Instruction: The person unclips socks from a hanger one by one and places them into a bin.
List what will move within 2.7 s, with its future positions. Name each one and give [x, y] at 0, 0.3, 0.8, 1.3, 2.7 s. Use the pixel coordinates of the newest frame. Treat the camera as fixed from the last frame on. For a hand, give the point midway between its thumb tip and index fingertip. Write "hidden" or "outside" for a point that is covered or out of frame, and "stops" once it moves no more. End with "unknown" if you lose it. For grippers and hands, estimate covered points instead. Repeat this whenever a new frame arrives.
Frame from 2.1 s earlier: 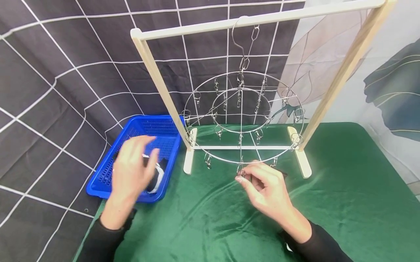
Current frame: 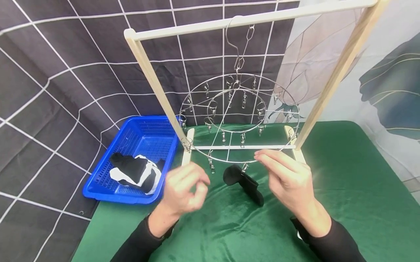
black sock: [245, 183] [245, 183] [242, 188] [240, 193] [232, 203]
left hand: [208, 178] [234, 192] [244, 184] [241, 186] [233, 197]
right hand: [266, 157] [262, 159] [260, 159] [261, 169] [247, 176]

